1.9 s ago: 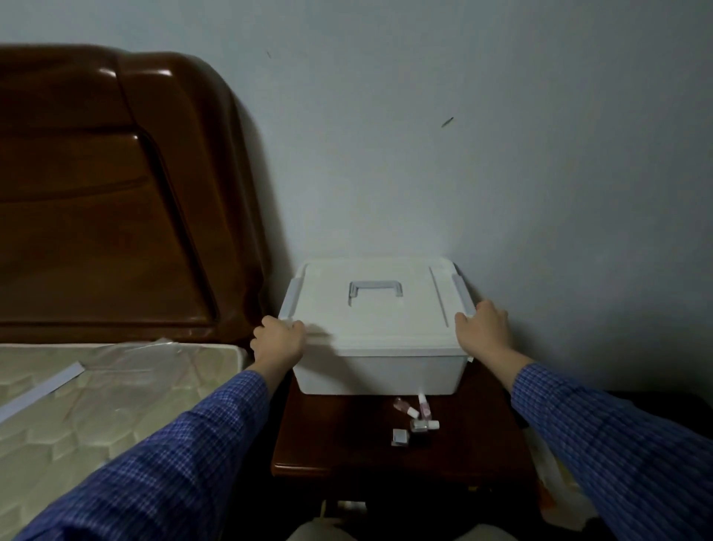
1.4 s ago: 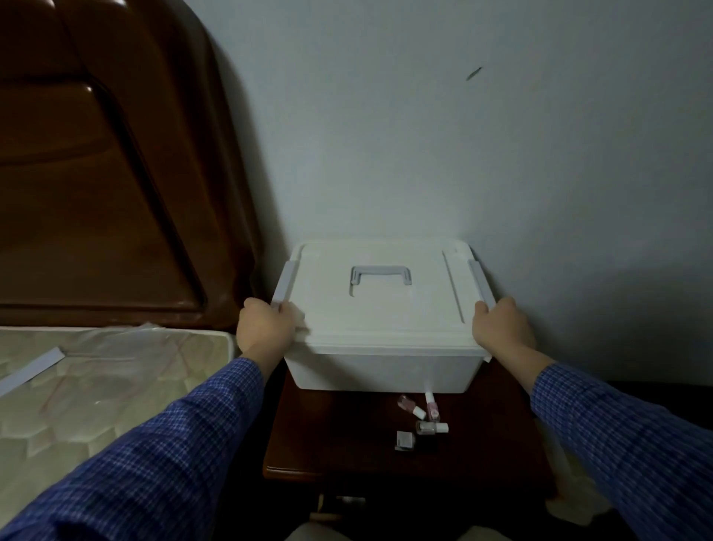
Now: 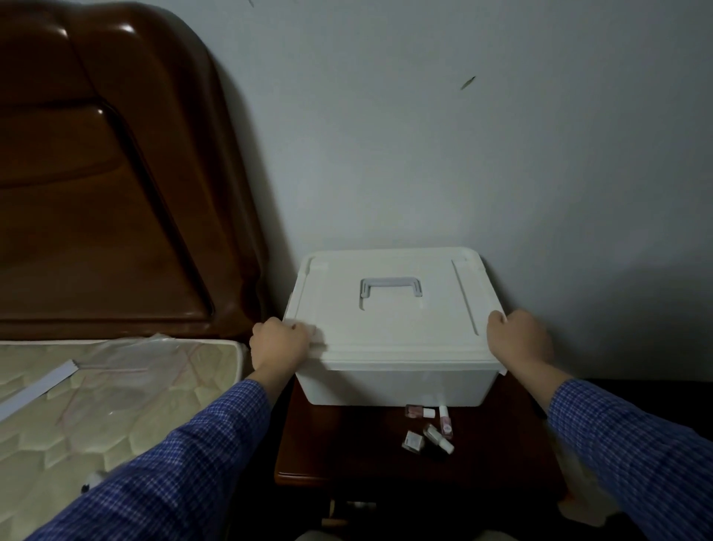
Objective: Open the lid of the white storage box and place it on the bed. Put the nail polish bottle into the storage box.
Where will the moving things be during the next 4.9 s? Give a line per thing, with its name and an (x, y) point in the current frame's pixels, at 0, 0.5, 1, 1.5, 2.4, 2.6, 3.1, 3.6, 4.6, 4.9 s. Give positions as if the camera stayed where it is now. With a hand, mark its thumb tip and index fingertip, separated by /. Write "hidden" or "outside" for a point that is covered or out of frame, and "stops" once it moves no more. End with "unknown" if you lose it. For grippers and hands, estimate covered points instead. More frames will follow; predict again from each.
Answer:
white storage box lid: (392, 305) (365, 253) (197, 336) (70, 396) (107, 405) stops
white storage box: (396, 383) (395, 331) stops
dark pink nail polish with white cap: (419, 413) (419, 413) (419, 413) (419, 413) (419, 413) (419, 413) (419, 413) (419, 413) (424, 428) (421, 427)
clear nail polish with white cap: (438, 438) (438, 438) (438, 438) (438, 438) (438, 438) (438, 438) (438, 438) (437, 439) (473, 428) (471, 439)
left hand: (295, 327)/(285, 335) (228, 287)/(227, 285) outside outside (166, 431)/(172, 434) (340, 447)/(341, 445) (418, 451)/(423, 430) (420, 439)/(418, 434) (419, 443)/(423, 429) (416, 438)/(419, 433)
right hand: (502, 316)/(504, 336) (477, 278)/(473, 283) (217, 374)/(209, 338) (128, 390)/(86, 391) (265, 479)/(245, 462) (394, 495)/(383, 479) (430, 454)/(439, 439) (431, 456)/(433, 437) (485, 413)/(473, 419) (470, 407)/(465, 427)

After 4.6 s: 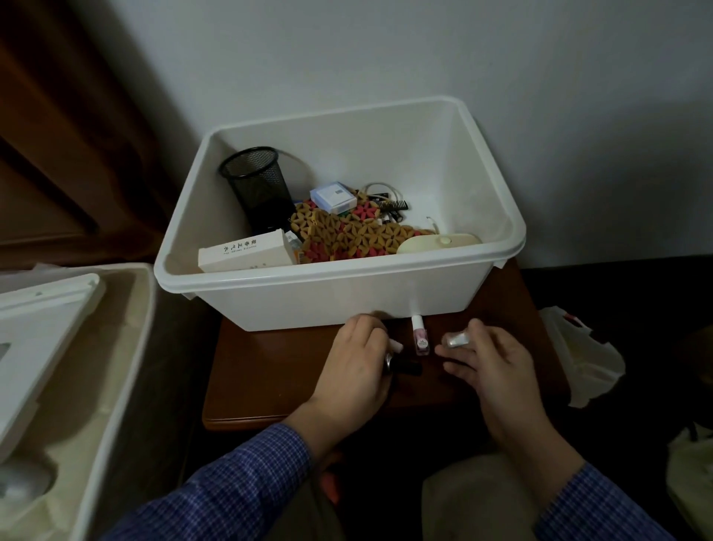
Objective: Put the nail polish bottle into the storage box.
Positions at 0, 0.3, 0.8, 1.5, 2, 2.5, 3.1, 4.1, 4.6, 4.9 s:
silver nail polish with black cap: (396, 364) (392, 365) (344, 351) (334, 379) (312, 426) (299, 457) (304, 189) (334, 111) (329, 104) (327, 109)
dark pink nail polish with white cap: (393, 346) (388, 346) (378, 357) (372, 382) hidden hidden hidden hidden hidden hidden
light pink nail polish with white cap: (420, 336) (420, 336) (416, 325) (391, 391) (386, 445) outside (376, 213) (406, 195) (403, 195) (405, 178)
clear nail polish with white cap: (456, 340) (453, 354) (430, 332) (414, 403) (427, 478) outside (413, 231) hidden hidden (411, 170)
left hand: (387, 365)/(391, 348) (382, 360)/(385, 355) (372, 360)/(368, 363) (388, 395)/(391, 405) (402, 467)/(386, 496) outside/(378, 534) (373, 242)/(346, 259) (348, 149)/(349, 149) (344, 142)/(345, 141) (344, 144)/(346, 145)
right hand: (472, 321)/(456, 329) (452, 315)/(445, 340) (409, 334)/(430, 352) (388, 385)/(377, 412) (386, 416)/(387, 455) (373, 525)/(381, 491) (364, 231)/(366, 212) (412, 199)/(417, 188) (421, 188)/(421, 183) unknown

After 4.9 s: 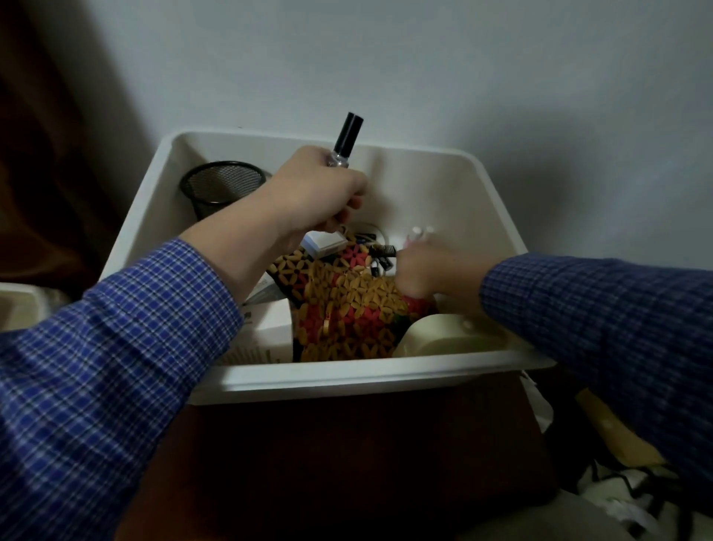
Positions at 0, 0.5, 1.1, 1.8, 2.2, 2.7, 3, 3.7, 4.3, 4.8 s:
silver nail polish with black cap: (344, 143) (345, 143) (350, 134) (348, 163) (362, 176) (389, 187) (399, 196) (414, 244) stops
dark pink nail polish with white cap: hidden hidden (385, 186) (418, 243) (418, 245) (429, 240) stops
left hand: (359, 188)/(360, 189) (358, 190)/(361, 189) (365, 204)/(381, 199) (349, 169)/(342, 186) (369, 188)/(360, 198) (379, 219)/(380, 215) (379, 214)/(371, 217) (374, 220)/(363, 234) (366, 236)/(350, 243) (354, 294)/(337, 269)

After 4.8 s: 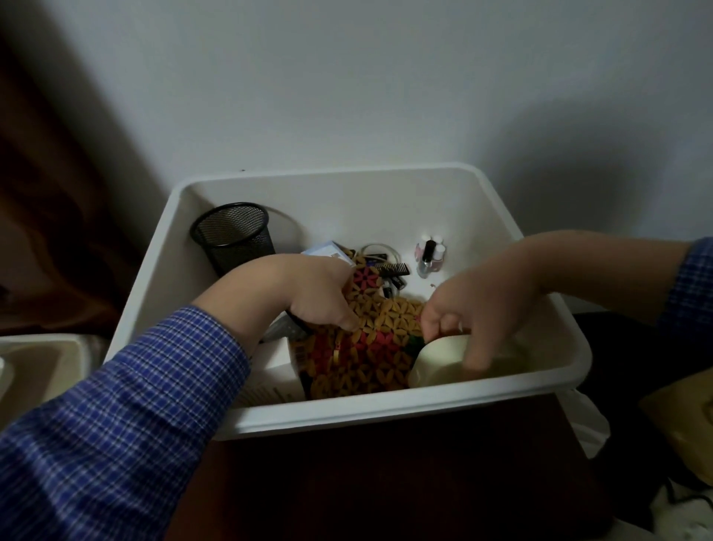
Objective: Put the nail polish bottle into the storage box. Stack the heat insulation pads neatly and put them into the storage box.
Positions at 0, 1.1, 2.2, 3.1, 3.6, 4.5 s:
cream plastic case: (462, 359) (229, 305) (273, 329) stops
flower-patterned bamboo heat pad: hidden (414, 341) (474, 257) (479, 260) (405, 264) (380, 262)
flower-patterned bamboo heat pad: hidden hidden (425, 345) (402, 324) (329, 259) hidden
left hand: (363, 321)/(346, 295) (210, 272)/(214, 268) (414, 325)/(414, 326) (382, 271)/(396, 268) (349, 198)/(367, 210) (341, 179)/(384, 206)
right hand: (471, 372)/(440, 354) (388, 294)/(367, 276) (489, 215)/(482, 195) (483, 210)/(469, 199) (429, 218)/(417, 213) (390, 209)/(382, 198)

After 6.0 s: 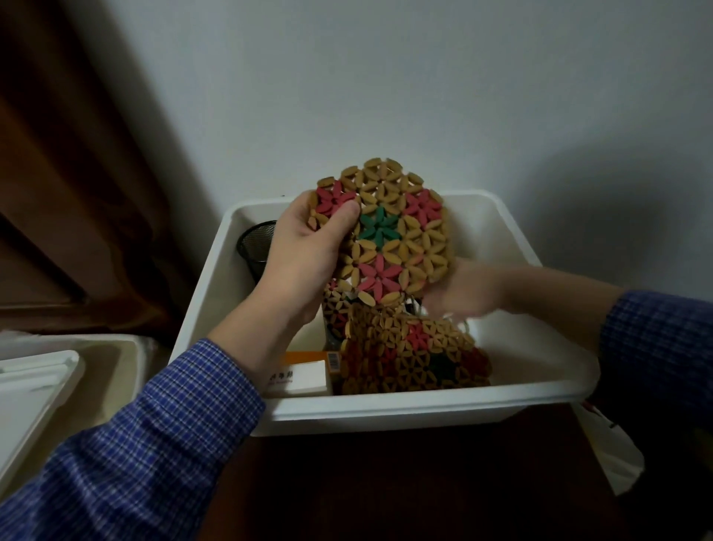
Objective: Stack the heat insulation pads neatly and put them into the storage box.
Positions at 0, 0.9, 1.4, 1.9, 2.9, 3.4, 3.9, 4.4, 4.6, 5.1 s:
flower-patterned bamboo heat pad: (439, 363) (473, 337) (426, 284) (417, 289) (365, 224) (371, 229) (361, 218) hidden hidden hidden
flower-patterned bamboo heat pad: hidden hidden (446, 375) (446, 375) (437, 363) (479, 331) (419, 271) (404, 285) (405, 279) (361, 218)
left hand: (354, 208)/(353, 199) (338, 200)/(342, 184) (365, 199)/(402, 207) (384, 245)/(402, 218) (328, 201)/(329, 184) (332, 201)/(330, 183) (372, 217)/(389, 199) (362, 225)/(393, 205) (342, 198)/(389, 215) (320, 214)/(335, 199)
right hand: (433, 312)/(421, 297) (476, 337)/(472, 339) (407, 213)/(402, 225) (402, 231)/(398, 220) (438, 345)/(428, 327) (458, 291)/(444, 289) (405, 220)/(389, 205) (354, 235)/(362, 181) (353, 224)/(387, 204) (424, 323)/(417, 315)

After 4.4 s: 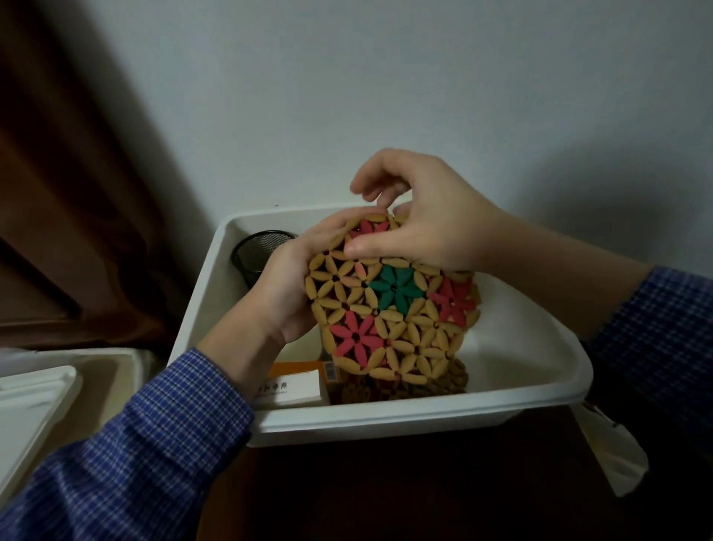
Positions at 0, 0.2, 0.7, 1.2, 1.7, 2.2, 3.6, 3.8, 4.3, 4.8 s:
flower-patterned bamboo heat pad: (393, 292) (395, 286) (351, 227) (338, 227) (330, 305) hidden hidden hidden hidden hidden
flower-patterned bamboo heat pad: (423, 385) (423, 385) (423, 385) (421, 361) (419, 269) (397, 277) (320, 203) (312, 209) hidden hidden
flower-patterned bamboo heat pad: hidden hidden (361, 356) (361, 356) (361, 356) (361, 356) (377, 342) (439, 306) (396, 265) (382, 260)
left hand: (352, 234)/(382, 213) (331, 207)/(380, 222) (311, 223)/(326, 208) (304, 222)/(314, 213) (344, 251)/(368, 215) (366, 251)/(374, 223) (296, 195)/(319, 195) (300, 197)/(306, 196) (349, 220)/(378, 219) (353, 222)/(367, 220)
right hand: (343, 244)/(351, 190) (342, 234)/(377, 211) (419, 328)/(412, 320) (421, 339)/(415, 331) (377, 226)/(384, 203) (333, 200)/(348, 182) (390, 319)/(389, 307) (429, 273)/(411, 267) (358, 220)/(358, 192) (341, 205)/(357, 195)

